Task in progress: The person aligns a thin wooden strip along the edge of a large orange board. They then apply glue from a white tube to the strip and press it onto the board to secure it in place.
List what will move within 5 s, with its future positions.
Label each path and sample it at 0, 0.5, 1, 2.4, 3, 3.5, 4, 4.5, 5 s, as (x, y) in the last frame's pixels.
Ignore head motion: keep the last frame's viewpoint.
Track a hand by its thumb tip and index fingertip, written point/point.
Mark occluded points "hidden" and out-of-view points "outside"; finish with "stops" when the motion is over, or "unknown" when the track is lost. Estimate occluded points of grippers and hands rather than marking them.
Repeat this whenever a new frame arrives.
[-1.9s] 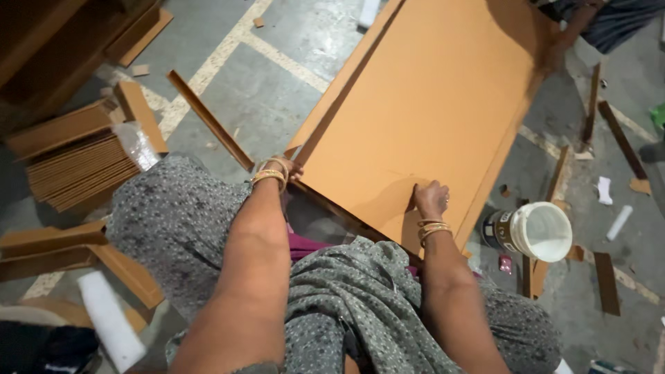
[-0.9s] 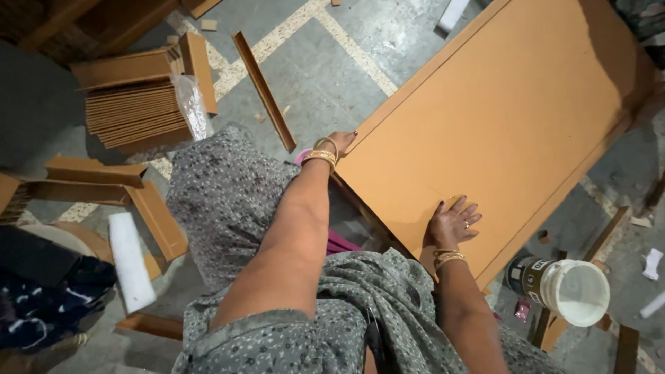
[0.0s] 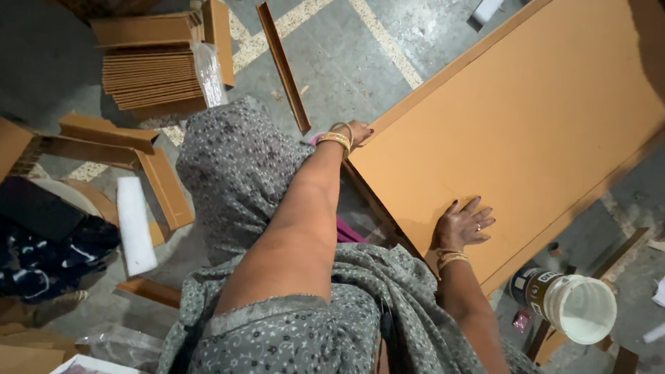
long brown cardboard edge strip: (449, 71) (436, 80) (443, 73) (432, 83) (435, 79) (439, 80) (428, 92) (437, 83) (435, 87)
left hand: (373, 132)/(371, 134) (367, 133)/(362, 134) (362, 132)/(359, 134) (370, 136)/(375, 124) (363, 136)/(366, 121) (375, 131)/(380, 113) (372, 135)/(376, 126) (367, 136)/(368, 130) (367, 137)/(368, 129)
right hand: (456, 202)/(480, 198) (454, 202)/(477, 198) (455, 202)/(478, 198) (455, 203)/(473, 192) (447, 205)/(464, 194) stops

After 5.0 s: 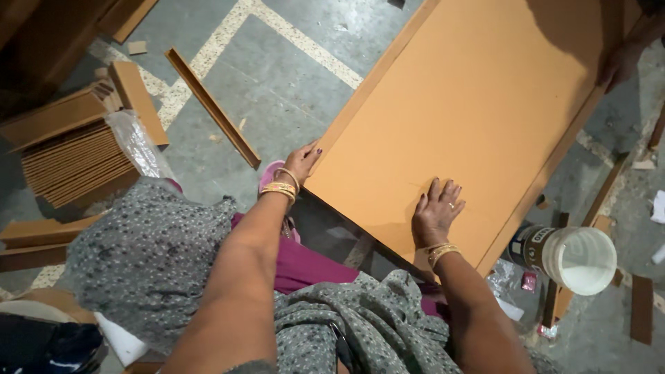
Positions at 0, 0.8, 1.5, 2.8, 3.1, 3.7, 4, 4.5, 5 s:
long brown cardboard edge strip: (374, 79) (377, 85) (374, 83) (380, 62) (417, 46) (399, 54) (399, 47) (413, 37) (392, 39)
left hand: (320, 151)/(320, 141) (331, 144)/(333, 146) (326, 144)/(330, 137) (327, 142)/(323, 126) (338, 156)/(342, 136) (349, 140)/(349, 127) (364, 128)/(367, 119) (347, 131)/(345, 118) (339, 118)/(333, 109)
right hand: (423, 196)/(437, 179) (432, 199)/(447, 181) (431, 196)/(446, 177) (332, 144)/(326, 121) (343, 140)/(340, 125) (344, 135)/(344, 114) (345, 136)/(344, 112) (360, 82)/(364, 80) (389, 17)/(390, 18)

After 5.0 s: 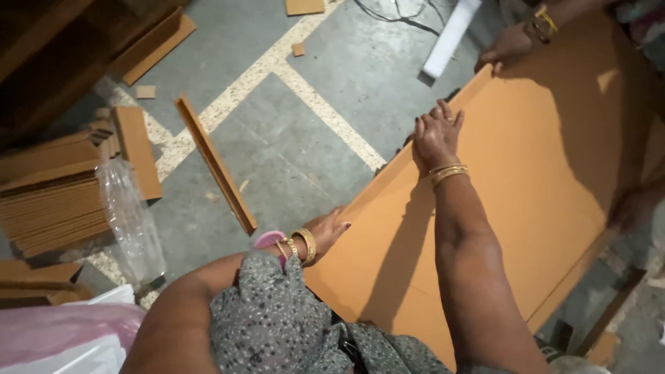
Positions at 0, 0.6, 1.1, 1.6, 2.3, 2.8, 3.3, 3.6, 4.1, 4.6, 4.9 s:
long brown cardboard edge strip: (418, 148) (415, 151) (409, 175) (423, 165) (429, 168) (404, 205) (405, 212) (411, 217) (398, 215) stops
left hand: (348, 223)/(342, 207) (349, 226)/(345, 207) (356, 228)/(358, 205) (414, 179)/(406, 170) (422, 186)/(414, 171) (358, 254)/(364, 233) (349, 271)/(353, 251) (343, 285)/(349, 268) (314, 317)/(326, 275) (318, 316)/(329, 277) (318, 309)/(325, 267)
right hand: (417, 122)/(418, 121) (367, 181)/(368, 179) (367, 238)/(371, 209) (389, 277)/(392, 251) (389, 284)/(389, 259) (404, 287)/(406, 262) (406, 280)/(410, 256) (353, 243)/(369, 251) (345, 239)/(359, 247) stops

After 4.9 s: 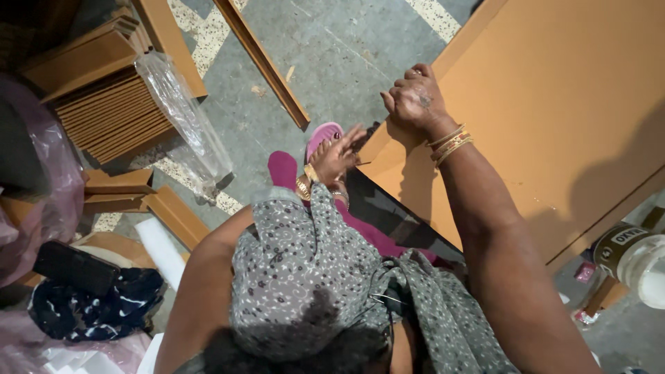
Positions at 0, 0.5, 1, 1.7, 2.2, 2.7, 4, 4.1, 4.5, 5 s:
long brown cardboard edge strip: (451, 54) (447, 56) (449, 54) (462, 56) (460, 43) (483, 47) outside outside outside outside
left hand: (360, 163)/(364, 124) (361, 144)/(369, 125) (368, 143)/(375, 127) (381, 135)/(379, 115) (390, 130)/(389, 113) (403, 144)/(395, 119) outside (507, 1)/outside (505, 4)/outside (489, 44)/(486, 10)
right hand: (383, 95)/(398, 102) (385, 93)/(397, 101) (387, 91)/(398, 99) (398, 109)/(406, 111) (395, 96)/(404, 99) (423, 91)/(432, 96) outside outside outside (497, 0)/outside

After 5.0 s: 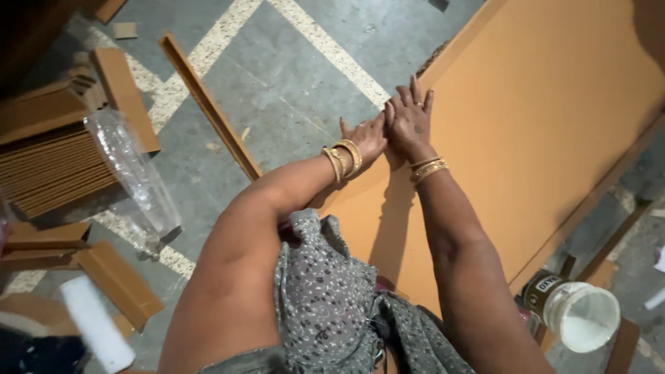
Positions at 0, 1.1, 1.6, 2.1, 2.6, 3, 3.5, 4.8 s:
long brown cardboard edge strip: (412, 100) (419, 87) (401, 97) (404, 107) (410, 94) (405, 114) (395, 113) (422, 71)
left hand: (385, 141)/(381, 112) (395, 123)/(391, 100) (368, 145)/(369, 116) (366, 158)/(362, 128) (389, 126)/(385, 108) (374, 152)/(373, 126) (365, 157)/(364, 128) (369, 137)/(369, 107)
right hand: (388, 106)/(390, 100) (414, 81)/(420, 69) (375, 114)/(378, 105) (405, 90)/(408, 81) (412, 78)/(414, 72) (380, 123)/(383, 117) (372, 129)/(375, 114) (369, 114)/(374, 93)

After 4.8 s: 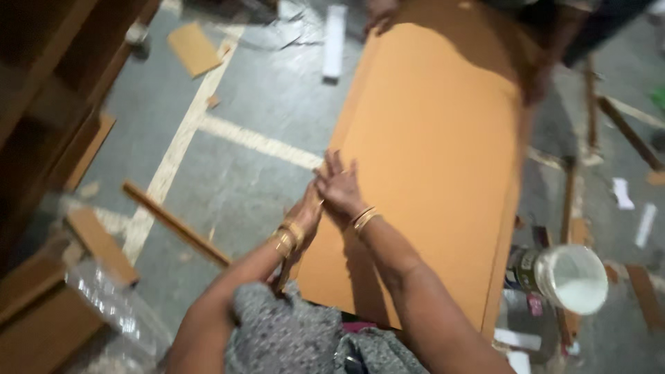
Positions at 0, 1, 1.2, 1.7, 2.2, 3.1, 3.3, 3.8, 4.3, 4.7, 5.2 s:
long brown cardboard edge strip: (339, 137) (330, 136) (327, 138) (329, 135) (330, 138) (331, 132) (333, 125) (330, 124) (336, 115) (342, 108) (332, 133)
left hand: (321, 200)/(313, 178) (304, 218)/(295, 208) (302, 218)/(291, 212) (306, 210)/(292, 203) (315, 187)/(302, 182) (326, 161)/(311, 158) (325, 160)/(310, 157) (326, 151)/(309, 147) (331, 139)/(315, 136) (338, 129)/(324, 130) (320, 171)/(308, 177)
right hand: (316, 183)/(315, 166) (482, 256)/(495, 263) (487, 264)/(481, 268) (486, 260)/(484, 261) (493, 249)/(486, 259) (499, 219)/(496, 233) (499, 220)/(493, 234) (498, 214)/(495, 223) (500, 205)/(497, 218) (503, 195)/(499, 209) (494, 230)/(490, 248)

